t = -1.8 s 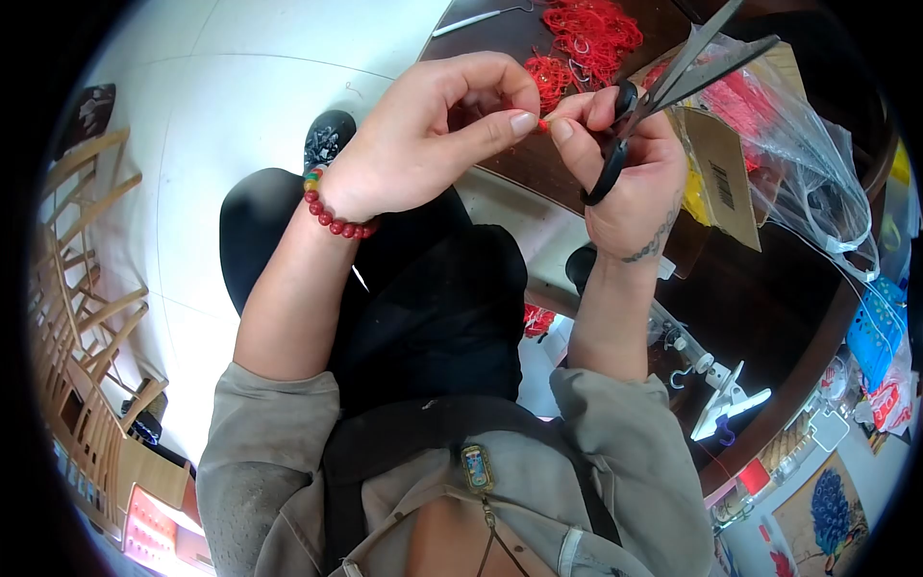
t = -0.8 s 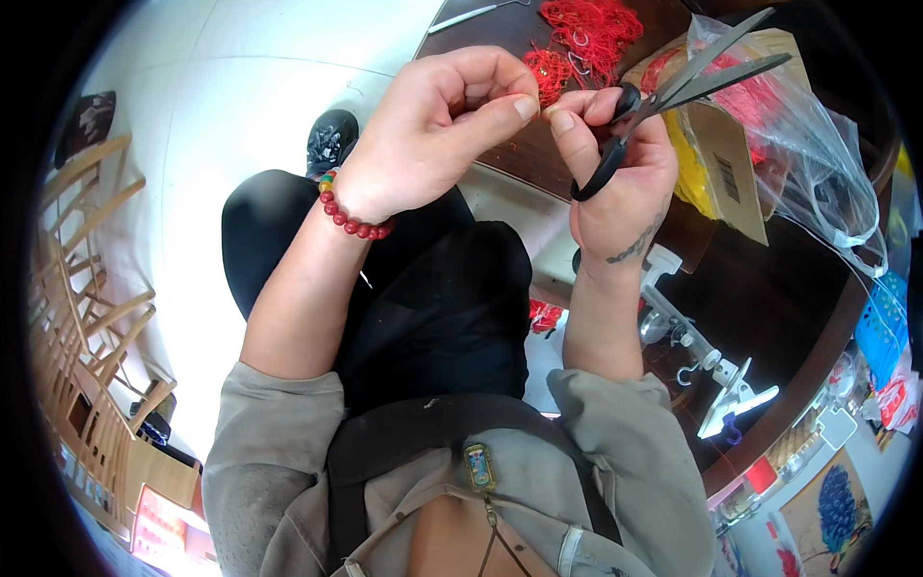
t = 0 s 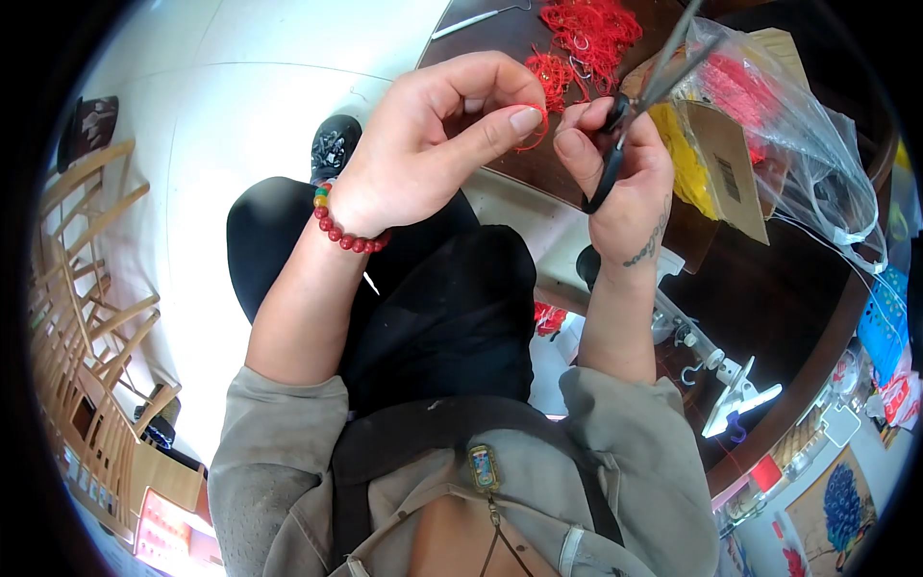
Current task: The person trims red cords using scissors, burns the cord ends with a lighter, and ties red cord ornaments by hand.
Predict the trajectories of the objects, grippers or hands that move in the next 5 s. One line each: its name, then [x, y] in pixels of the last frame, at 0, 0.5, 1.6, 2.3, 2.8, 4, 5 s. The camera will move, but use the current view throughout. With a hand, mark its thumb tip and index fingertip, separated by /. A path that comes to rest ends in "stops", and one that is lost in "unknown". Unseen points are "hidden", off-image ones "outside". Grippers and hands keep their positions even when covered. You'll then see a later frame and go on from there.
black-handled scissors: [639, 105] [664, 126] [666, 140] [674, 140] [687, 129] [653, 102] [647, 125]
small red cord ornament: [542, 123] [554, 136] [554, 143] [560, 151] [558, 142] [552, 135] [554, 125]
left hand: [528, 119]/[539, 114] [537, 140]/[544, 132] [535, 145]/[546, 141] [537, 154]/[543, 153] [540, 139]/[551, 136] [533, 122]/[540, 123] [542, 133]/[541, 128]
right hand: [558, 141]/[588, 119] [566, 143]/[600, 122] [556, 159]/[598, 125] [559, 166]/[598, 138] [581, 157]/[614, 126] [567, 139]/[593, 123] [561, 129]/[592, 118]

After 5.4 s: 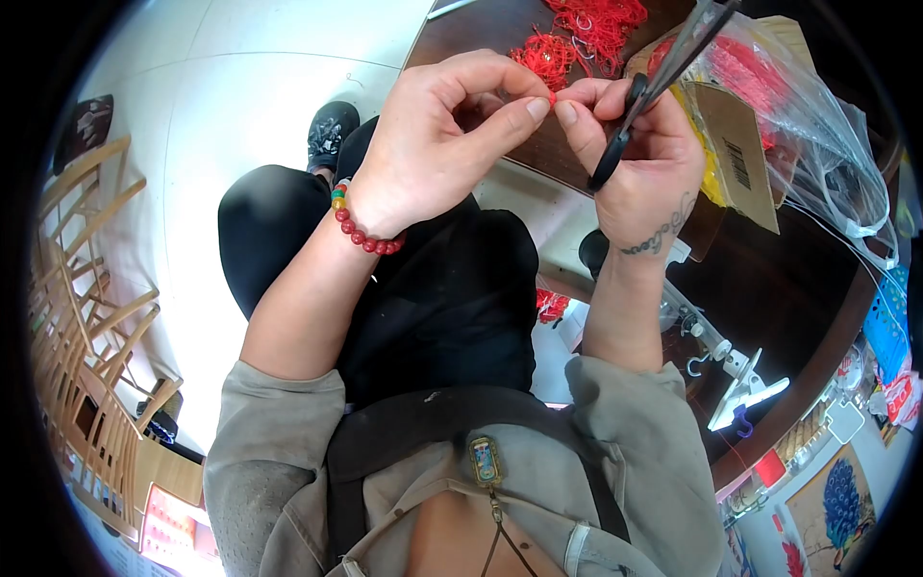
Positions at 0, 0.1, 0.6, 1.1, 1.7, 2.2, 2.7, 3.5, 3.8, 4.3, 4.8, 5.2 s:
black-handled scissors: [648, 94] [649, 89] [653, 84] [647, 87] [668, 93] [657, 86] [666, 79] stops
left hand: [531, 108]/[537, 105] [531, 109]/[537, 107] [538, 109]/[550, 115] [539, 112]/[548, 116] [532, 109]/[545, 114] [537, 111]/[548, 119] [539, 108]/[546, 122] [535, 115]/[542, 128] [529, 114]/[539, 127] [537, 117]/[543, 127] [541, 112]/[550, 120] [548, 123]/[558, 124]

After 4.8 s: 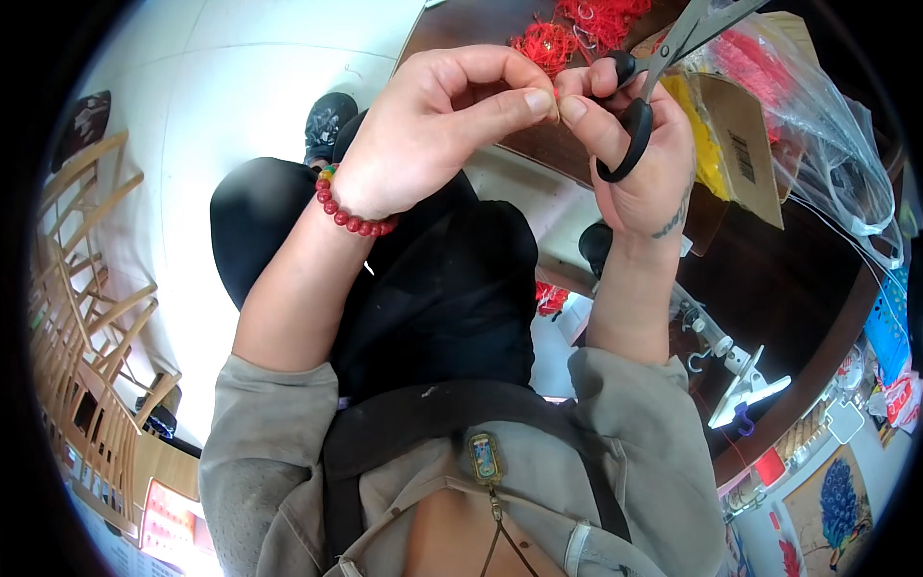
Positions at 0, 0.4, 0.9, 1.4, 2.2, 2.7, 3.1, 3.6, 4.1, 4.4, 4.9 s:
black-handled scissors: [663, 56] [667, 61] [648, 55] [626, 41] [651, 50] [592, 78] [680, 66] [679, 91] [640, 89] [663, 87] [650, 96]
small red cord ornament: [555, 95] [563, 98] [557, 101] [551, 109] [557, 99] [554, 91] [552, 84] [554, 96] [550, 108] [553, 112] [555, 123]
left hand: [542, 98]/[551, 106] [549, 109]/[558, 110] [542, 106]/[548, 115] [537, 110]/[538, 125] [544, 104]/[553, 108] [532, 101]/[542, 111] [539, 87]/[544, 99] [537, 106]/[539, 105] [530, 107]/[529, 105] [532, 109]/[532, 110] [540, 119]/[538, 119]
right hand: [568, 104]/[594, 83] [573, 107]/[602, 86] [565, 107]/[587, 92] [568, 119]/[571, 93] [570, 107]/[591, 84] [545, 113]/[559, 90] [595, 95]/[622, 81] [585, 102]/[621, 94] [561, 118]/[589, 100] [571, 116]/[605, 94] [558, 139]/[591, 103]

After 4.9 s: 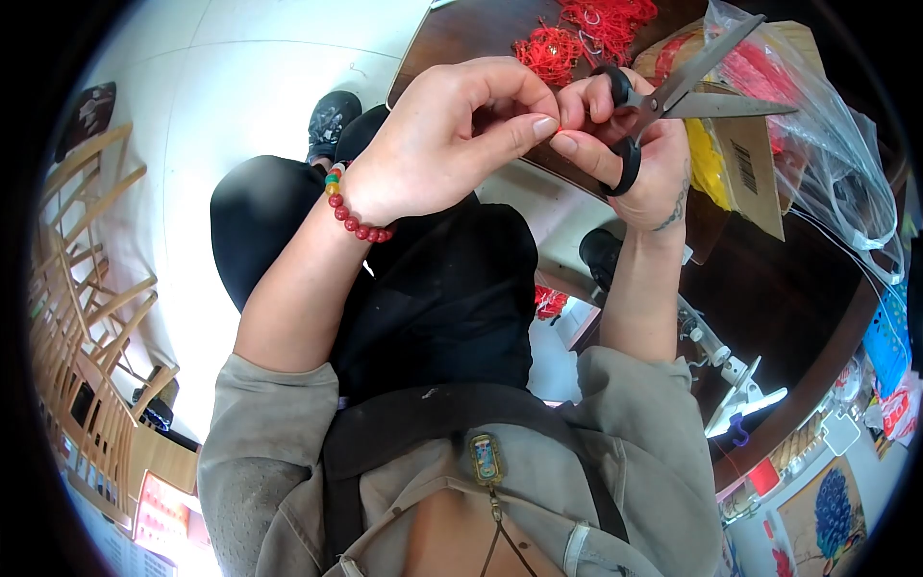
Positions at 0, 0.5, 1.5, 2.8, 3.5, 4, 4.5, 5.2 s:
black-handled scissors: [653, 105] [671, 97] [674, 103] [653, 99] [638, 68] [632, 67] [645, 72] [634, 66]
small red cord ornament: [557, 130] [567, 137] [560, 128] [543, 90] [541, 93] [544, 101] [549, 94] [538, 96]
left hand: [542, 126]/[540, 126] [554, 128]/[560, 135] [548, 122]/[545, 129] [518, 103]/[518, 94] [527, 98]/[536, 106] [525, 98]/[534, 108] [529, 97]/[534, 95] [523, 97]/[533, 101]
right hand: [560, 147]/[594, 110] [579, 148]/[603, 118] [570, 135]/[603, 114] [551, 105]/[593, 99] [566, 101]/[579, 88] [569, 106]/[572, 89] [572, 95]/[580, 84] [556, 95]/[569, 85]

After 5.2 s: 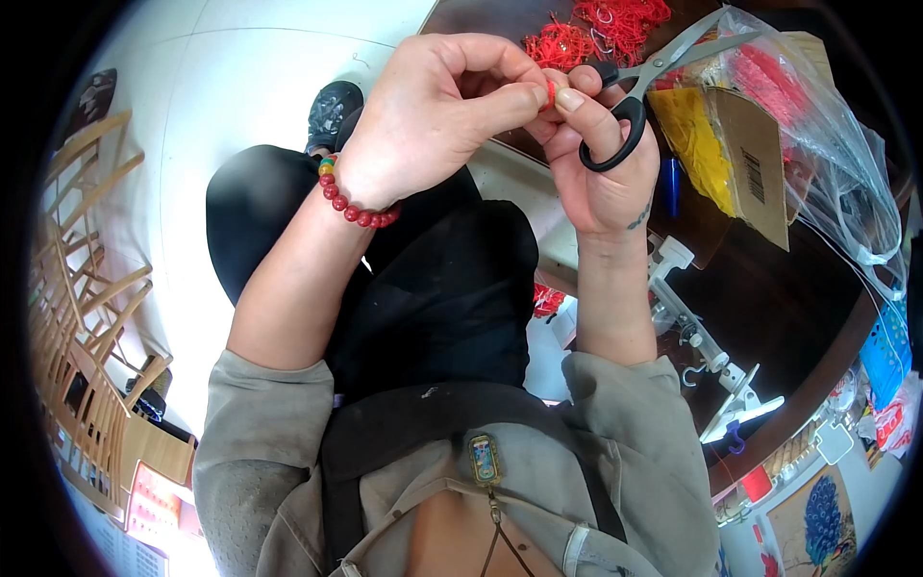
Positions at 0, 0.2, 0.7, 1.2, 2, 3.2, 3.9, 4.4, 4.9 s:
black-handled scissors: [652, 68] [646, 68] [661, 87] [662, 84] [639, 87] [677, 71] [678, 95] [650, 91] [570, 115]
small red cord ornament: [551, 92] [550, 90] [547, 88] [549, 90] [550, 83] [561, 85] [559, 79] [544, 73] [535, 62]
left hand: [536, 92]/[545, 97] [535, 88]/[544, 93] [525, 91]/[528, 91] [526, 92]/[532, 93] [538, 94]/[531, 83] [518, 87]/[530, 71] [538, 81]/[533, 72] [535, 70]/[543, 74] [516, 66]/[528, 60]
right hand: [570, 92]/[584, 83] [572, 97]/[584, 86] [561, 103]/[595, 96] [557, 99]/[590, 92] [556, 88]/[585, 77] [577, 98]/[607, 88] [568, 99]/[613, 87] [555, 105]/[596, 95] [535, 164]/[581, 150]

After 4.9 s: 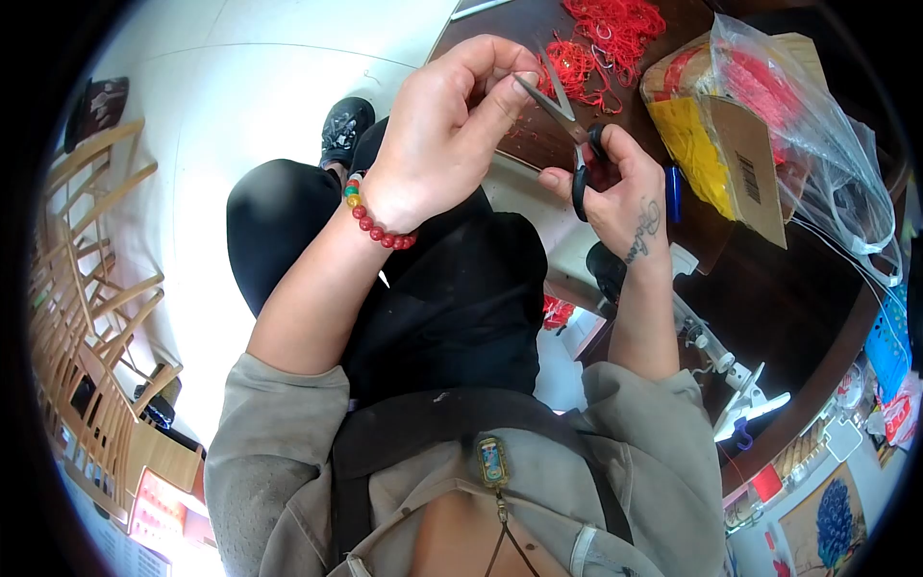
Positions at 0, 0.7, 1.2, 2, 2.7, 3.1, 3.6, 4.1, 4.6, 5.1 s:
black-handled scissors: [574, 128] [573, 126] [571, 128] [664, 108] [661, 154] [658, 159] [600, 131] [594, 141] [594, 144] [690, 138]
small red cord ornament: [541, 81] [533, 77] [537, 80] [565, 98] [566, 109] [569, 116] [563, 116] [557, 116] [551, 119] [561, 120]
left hand: [524, 84]/[535, 79] [523, 76]/[531, 73] [527, 78]/[527, 78] [543, 100]/[558, 85] [554, 119]/[563, 108] [551, 121]/[560, 113] [553, 123]/[563, 115] [539, 127]/[554, 120] [529, 133]/[549, 119] [550, 126]/[558, 124]
right hand: [543, 175]/[585, 161] [541, 167]/[583, 161] [540, 169]/[577, 167] [576, 116]/[604, 114] [577, 129]/[614, 129] [573, 134]/[611, 131] [564, 175]/[609, 153] [572, 184]/[616, 165] [580, 185]/[615, 168] [602, 148]/[635, 144]

